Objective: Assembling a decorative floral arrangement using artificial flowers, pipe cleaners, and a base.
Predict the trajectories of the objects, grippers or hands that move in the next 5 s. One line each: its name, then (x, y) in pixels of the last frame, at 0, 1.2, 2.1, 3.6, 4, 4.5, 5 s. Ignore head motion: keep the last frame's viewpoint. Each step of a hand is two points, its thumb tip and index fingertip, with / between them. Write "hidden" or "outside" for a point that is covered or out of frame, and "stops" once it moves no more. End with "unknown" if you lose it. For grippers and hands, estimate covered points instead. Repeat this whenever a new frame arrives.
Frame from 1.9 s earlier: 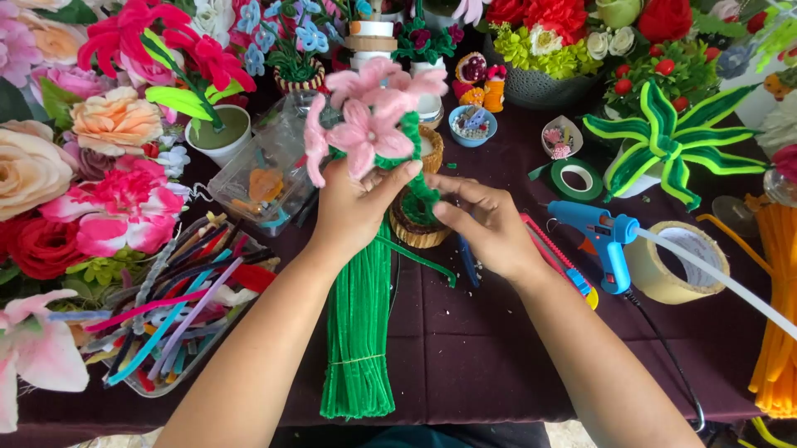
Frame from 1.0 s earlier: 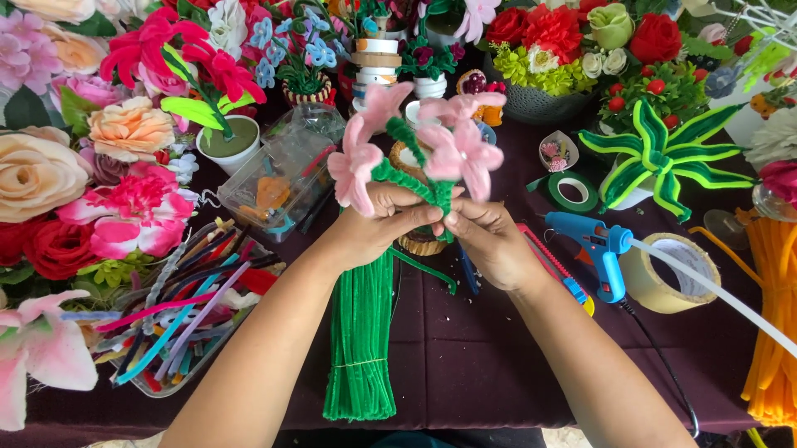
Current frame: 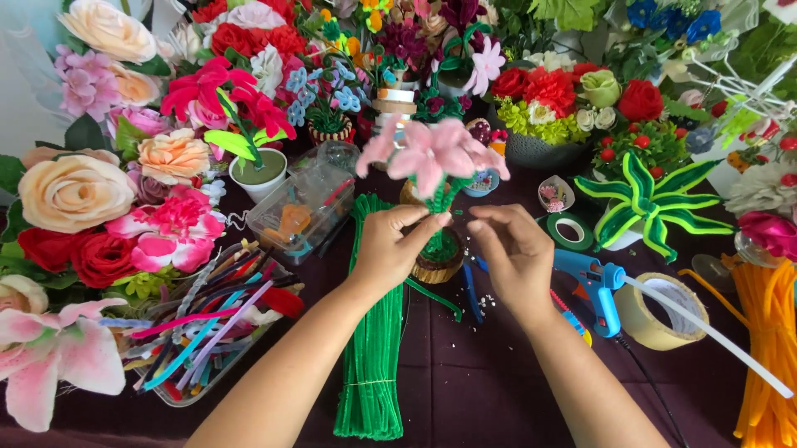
pink pipe-cleaner flower bunch: (433, 168) (417, 168) (378, 144) (406, 147) (442, 163) (463, 190) (456, 207)
single green pipe cleaner: (431, 295) (431, 295) (431, 295) (447, 220) (454, 192) (433, 222) (439, 237)
left hand: (442, 218)/(441, 239) (425, 214)/(433, 203) (394, 183)/(405, 178) (418, 199)/(434, 203) (426, 214)/(445, 231) (442, 231)/(452, 258) (445, 241)/(450, 265)
right hand: (470, 224)/(471, 211) (447, 216)/(452, 206) (459, 262)/(454, 261) (419, 234)/(424, 225) (453, 206)/(448, 195) (434, 241)/(432, 245) (442, 255)/(445, 249)

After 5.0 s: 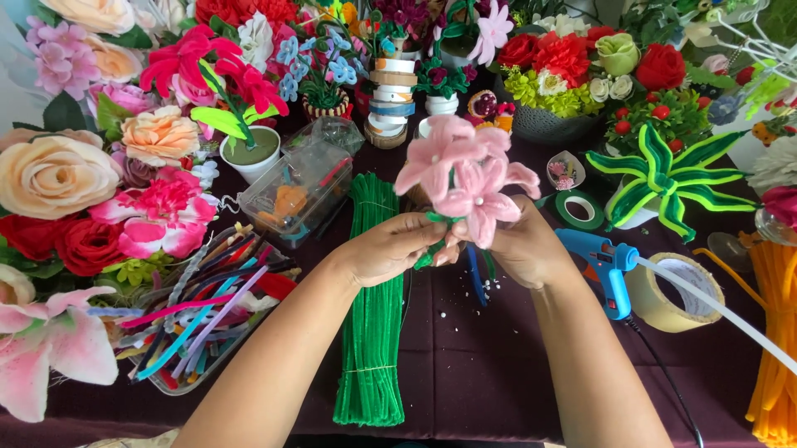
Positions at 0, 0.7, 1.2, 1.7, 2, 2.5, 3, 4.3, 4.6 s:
pink pipe-cleaner flower bunch: (461, 187) (476, 170) (477, 163) (479, 171) (477, 158) (451, 139) (445, 137) (436, 160) (428, 159)
single green pipe cleaner: (442, 219) (440, 186) (442, 197) (446, 195) (446, 196) (442, 207) (440, 211) (443, 198) (443, 200)
left hand: (448, 224)/(454, 249) (445, 208)/(461, 201) (460, 213)/(460, 179) (442, 211)/(451, 200) (442, 206)/(450, 200) (426, 196)/(428, 192) (422, 196)/(425, 192) (440, 196)/(435, 213) (445, 186)/(440, 204)
right hand: (445, 238)/(448, 233) (466, 210)/(452, 215) (450, 214)/(453, 231) (453, 199)/(459, 221) (446, 194)/(444, 215) (414, 209)/(444, 188) (406, 202)/(437, 191) (446, 202)/(444, 205) (443, 209)/(443, 195)

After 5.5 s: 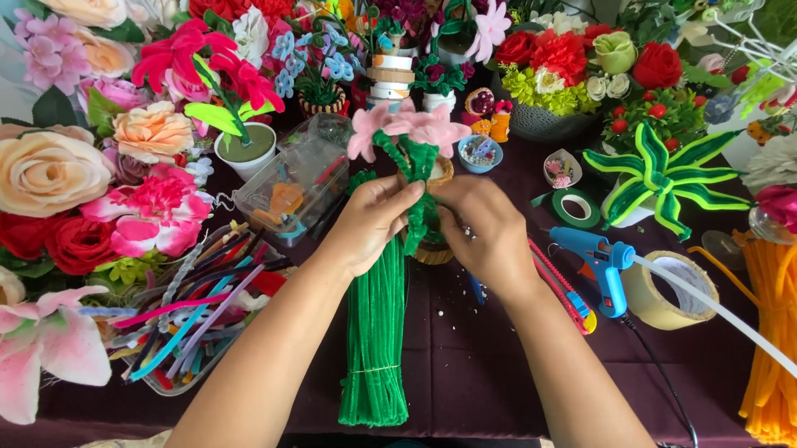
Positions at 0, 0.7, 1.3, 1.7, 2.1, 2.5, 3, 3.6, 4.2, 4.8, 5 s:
pink pipe-cleaner flower bunch: (413, 156) (415, 155) (422, 151) (421, 153) (416, 149) (427, 155) (414, 149) (421, 147) (377, 139) (371, 137) (377, 141)
single green pipe cleaner: (427, 203) (449, 200) (458, 206) (445, 195) (434, 203) (438, 203) (435, 203) (434, 204) (448, 197) (467, 195) (476, 202)
blue-handled cutting pliers: (477, 287) (477, 287) (477, 287) (477, 287) (477, 287) (477, 287) (477, 287) (477, 287) (477, 287) (491, 236) (485, 236)
left hand: (423, 185)/(419, 199) (432, 183)/(426, 201) (433, 189)/(428, 205) (430, 191)/(422, 209) (431, 185)/(421, 204) (437, 190)/(430, 204) (432, 193)/(442, 184) (434, 198)/(441, 194) (403, 179)/(408, 174) (407, 171)/(416, 157) (406, 175)/(412, 171)
right hand: (439, 202)/(428, 188) (441, 196)/(450, 180) (437, 202)/(445, 188) (440, 198)/(439, 201) (442, 194)/(440, 190) (444, 201)/(443, 204) (441, 200)/(438, 202) (434, 207)/(433, 205) (481, 246)/(504, 253) (484, 250)/(502, 228) (480, 246)/(500, 204)

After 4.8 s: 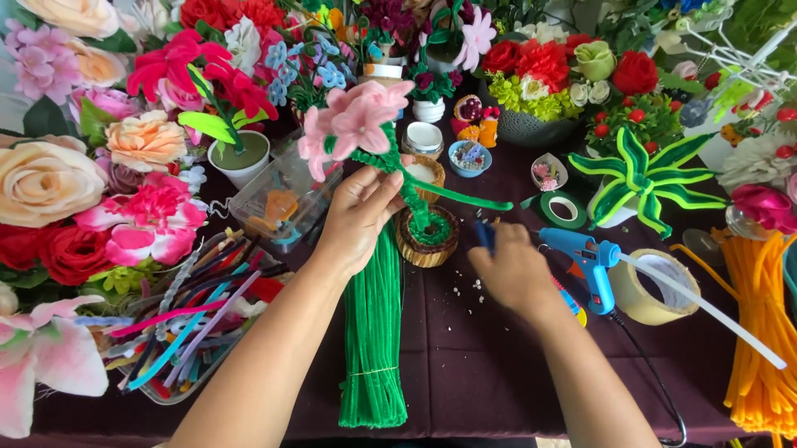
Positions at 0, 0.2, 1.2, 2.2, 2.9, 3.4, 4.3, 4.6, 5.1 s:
pink pipe-cleaner flower bunch: (367, 143) (372, 147) (418, 177) (430, 187) (431, 189) (433, 189) (432, 190) (430, 190) (437, 191)
single green pipe cleaner: (461, 198) (471, 205) (506, 247) (521, 237) (525, 234) (528, 240) (516, 244) (514, 239) (513, 256)
blue-handled cutting pliers: (486, 236) (481, 235) (470, 236) (468, 247) (472, 250) (471, 253) (468, 252) (467, 252) (470, 258)
left hand: (403, 175)/(411, 162) (402, 179)/(407, 176) (440, 205)/(445, 206) (447, 214)/(449, 225) (452, 217)/(454, 225) (451, 220)/(459, 225) (451, 220)/(454, 227) (451, 218)/(452, 225) (455, 226)/(460, 230)
right hand: (477, 252)/(494, 230) (474, 248)/(492, 206) (456, 249)/(475, 204) (454, 253)/(466, 215) (454, 256)/(472, 220) (457, 258)/(470, 232) (452, 260)/(471, 242) (451, 262)/(467, 240) (445, 262)/(462, 224)

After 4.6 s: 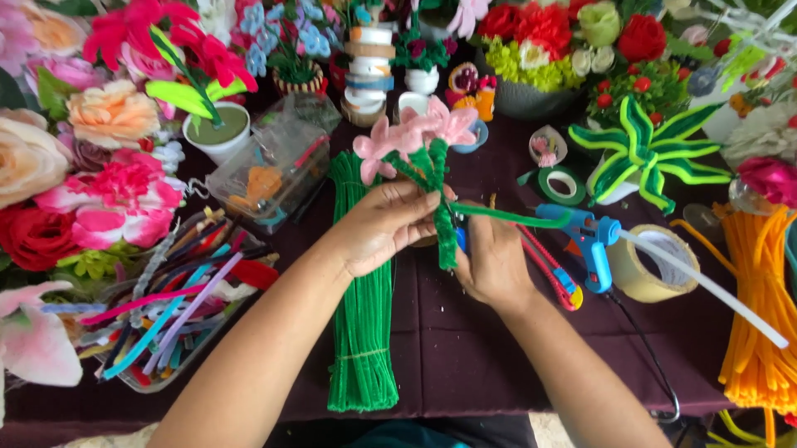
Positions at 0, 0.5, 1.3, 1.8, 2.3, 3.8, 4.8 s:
pink pipe-cleaner flower bunch: (421, 164) (429, 166) (409, 159) (417, 166) (386, 138) (385, 147) (416, 145)
single green pipe cleaner: (511, 217) (510, 235) (497, 210) (514, 209) (522, 224) (546, 245) (546, 245)
blue-handled cutting pliers: (461, 231) (463, 238) (458, 228) (465, 227) (483, 205) (472, 262) (472, 262)
left hand: (443, 195)/(445, 202) (448, 203)/(453, 208) (436, 190)/(437, 199) (444, 200)/(448, 203) (419, 174)/(427, 173) (420, 195)/(426, 189) (427, 172)/(418, 179)
right hand: (445, 241)/(461, 218) (438, 242)/(457, 202) (450, 230)/(450, 194) (456, 228)/(462, 206) (466, 214)/(485, 202) (424, 208)/(413, 203) (434, 179)/(435, 162)

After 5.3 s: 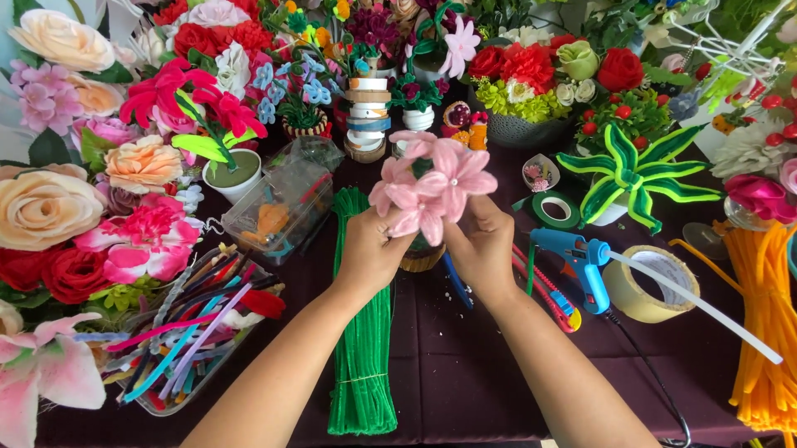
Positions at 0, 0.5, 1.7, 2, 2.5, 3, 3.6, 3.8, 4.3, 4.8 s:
pink pipe-cleaner flower bunch: (432, 187) (437, 185) (392, 142) (388, 140) (387, 142) (397, 161) (387, 157) (374, 154) (386, 159) (389, 158)
left hand: (421, 217)/(424, 230) (422, 216)/(423, 228) (414, 184)/(416, 174) (411, 180)/(409, 170) (409, 178)/(405, 171) (419, 200)/(410, 191) (416, 196)/(412, 191) (412, 184)/(406, 178) (421, 197)/(411, 189) (420, 201)/(415, 196)
right hand: (431, 214)/(436, 203) (437, 199)/(436, 199) (417, 216)/(417, 213) (417, 209)/(410, 218) (441, 203)/(433, 188) (422, 233)/(418, 233) (410, 225)/(415, 220) (412, 241)/(417, 204) (416, 221)/(418, 217) (416, 219)/(419, 219)

